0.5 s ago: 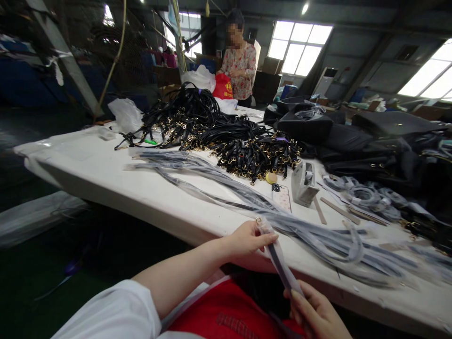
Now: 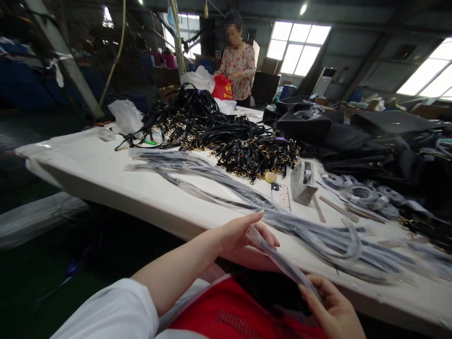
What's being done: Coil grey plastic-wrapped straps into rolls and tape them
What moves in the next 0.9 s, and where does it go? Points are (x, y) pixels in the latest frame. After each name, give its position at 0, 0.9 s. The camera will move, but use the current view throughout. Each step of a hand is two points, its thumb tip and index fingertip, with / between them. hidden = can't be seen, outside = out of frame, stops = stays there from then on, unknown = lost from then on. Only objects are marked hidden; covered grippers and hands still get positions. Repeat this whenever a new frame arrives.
grey plastic-wrapped strap with gold clasp: (286, 266) (303, 282)
left hand: (265, 213)/(273, 247) (274, 263)/(277, 265)
right hand: (299, 287)/(296, 287) (321, 294)/(333, 304)

